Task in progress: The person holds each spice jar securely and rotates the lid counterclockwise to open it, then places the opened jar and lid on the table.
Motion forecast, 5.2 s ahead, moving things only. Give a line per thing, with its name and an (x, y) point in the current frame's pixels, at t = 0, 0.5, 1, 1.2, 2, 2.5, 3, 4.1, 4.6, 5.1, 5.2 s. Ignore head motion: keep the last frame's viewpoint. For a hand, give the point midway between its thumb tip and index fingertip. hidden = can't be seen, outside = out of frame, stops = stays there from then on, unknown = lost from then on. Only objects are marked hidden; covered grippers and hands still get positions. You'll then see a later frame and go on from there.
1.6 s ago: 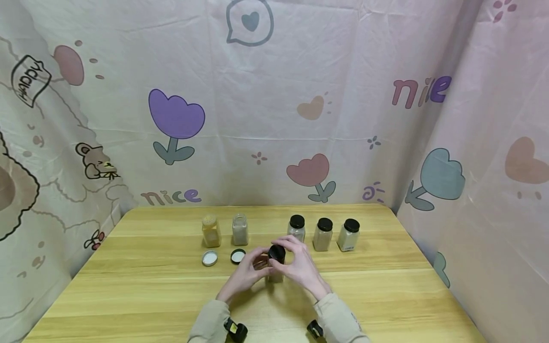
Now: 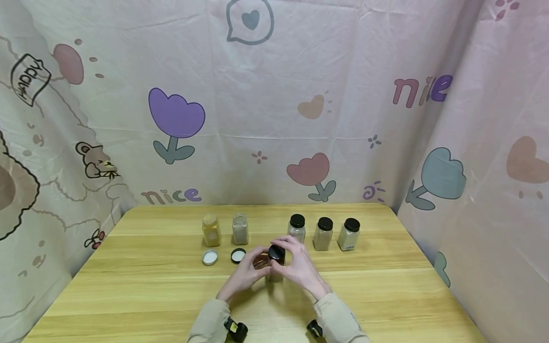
glass jar of reddish-brown spice: (275, 268) (275, 268) (275, 268) (275, 268) (275, 268) (273, 262) (268, 246) (267, 229) stops
left hand: (271, 262) (271, 263) (270, 262) (271, 263) (271, 263) (270, 259) (261, 241) (256, 226) (249, 237) (242, 240) (241, 240)

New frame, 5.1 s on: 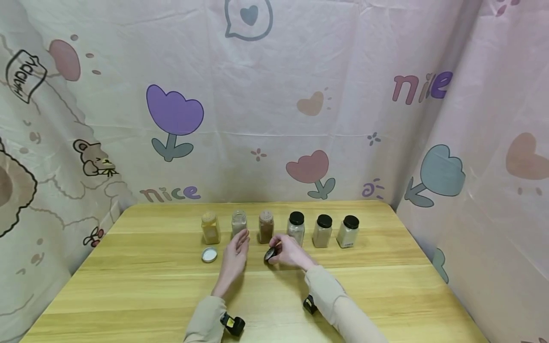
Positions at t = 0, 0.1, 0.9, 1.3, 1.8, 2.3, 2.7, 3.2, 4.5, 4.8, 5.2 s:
glass jar of off-white spice: (295, 230) (295, 230) (295, 230) (295, 230) (295, 230) (296, 231) (295, 233) (292, 248) (272, 264) stops
black lid with white liner: (297, 217) (297, 217) (297, 217) (297, 217) (297, 217) (296, 219) (296, 221) (294, 234) (272, 248) stops
left hand: (241, 237) (240, 237) (240, 238) (240, 238) (240, 238) (240, 239) (241, 239) (242, 239) (267, 248) (271, 251) (271, 250)
right hand: (264, 258) (263, 257) (258, 255) (272, 235) (291, 218) (288, 224) (289, 230) (286, 246) (266, 262) stops

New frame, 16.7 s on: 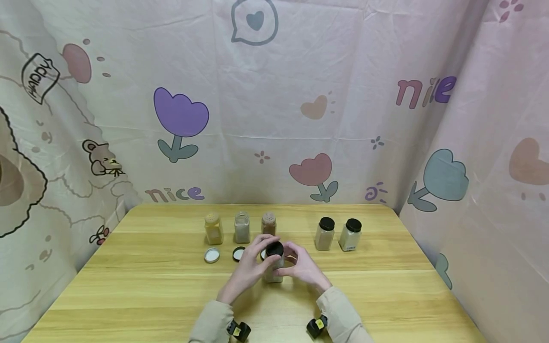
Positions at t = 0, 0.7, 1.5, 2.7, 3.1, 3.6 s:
glass jar of off-white spice: (274, 266) (280, 265) (291, 259) (295, 241) (296, 237) (296, 231)
black lid with white liner: (274, 250) (267, 241) (271, 253) (274, 264) stops
left hand: (274, 250) (267, 239) (272, 255) (274, 267) stops
right hand: (268, 264) (274, 264) (285, 259) (291, 238) (291, 233) (293, 228)

